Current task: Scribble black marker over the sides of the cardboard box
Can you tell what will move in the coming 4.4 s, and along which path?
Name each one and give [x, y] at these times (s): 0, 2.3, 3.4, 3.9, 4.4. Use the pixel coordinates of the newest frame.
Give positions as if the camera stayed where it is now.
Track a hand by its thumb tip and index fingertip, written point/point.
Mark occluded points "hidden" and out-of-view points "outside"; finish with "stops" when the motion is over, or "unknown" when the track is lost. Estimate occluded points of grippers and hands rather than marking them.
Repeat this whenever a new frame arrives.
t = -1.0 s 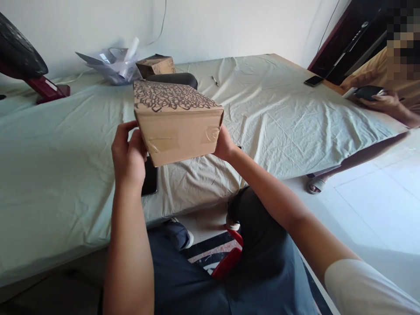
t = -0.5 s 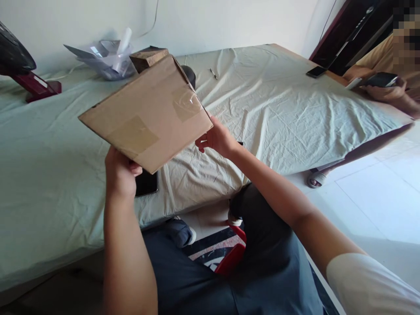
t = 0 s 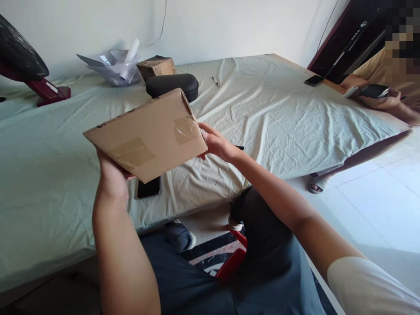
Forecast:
scribbled cardboard box: [150, 134] [176, 139] hidden hidden [160, 112]

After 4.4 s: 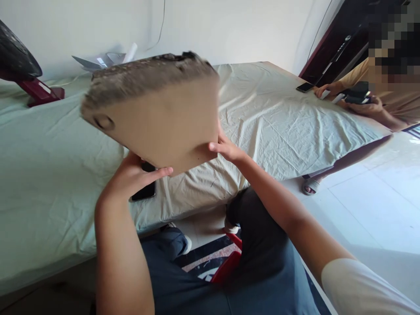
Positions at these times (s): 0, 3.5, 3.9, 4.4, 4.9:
scribbled cardboard box: [156, 114] [166, 140] [165, 140] [162, 140] [152, 145]
left hand: [171, 164]/[162, 142] [153, 160]/[160, 160] [148, 163]/[155, 161] [150, 163]/[144, 172] [139, 169]/[118, 187]

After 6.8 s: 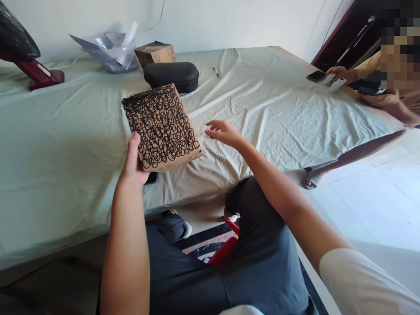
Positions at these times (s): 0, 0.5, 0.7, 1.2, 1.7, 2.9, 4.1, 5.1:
scribbled cardboard box: [161, 128] [156, 131] [154, 132] [156, 133] [157, 131] [187, 134] [157, 131] [158, 128]
black marker: [219, 133] [215, 132] [214, 132] [215, 136] [218, 123] [216, 145] [219, 130] [218, 140]
black marker cap: hidden [210, 130] [210, 131] [208, 134] [215, 138] [215, 138] [215, 138] [210, 138]
right hand: [204, 132]/[204, 127] [215, 134]/[214, 135] [214, 133]/[213, 136] [212, 142]/[212, 128] [215, 124]/[206, 117] [180, 133]/[182, 129] [216, 123]/[218, 118] [216, 143]/[215, 139]

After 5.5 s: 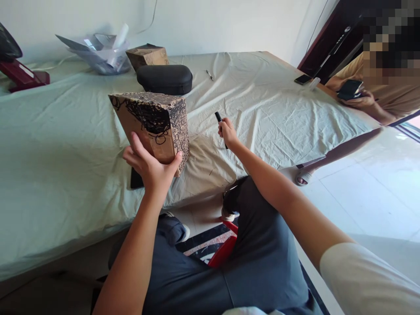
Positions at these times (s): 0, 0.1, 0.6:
black marker cap: [218, 116] [230, 112] [226, 122]
right hand: [218, 123]/[218, 125] [220, 115]/[223, 120] [227, 106]/[223, 125]

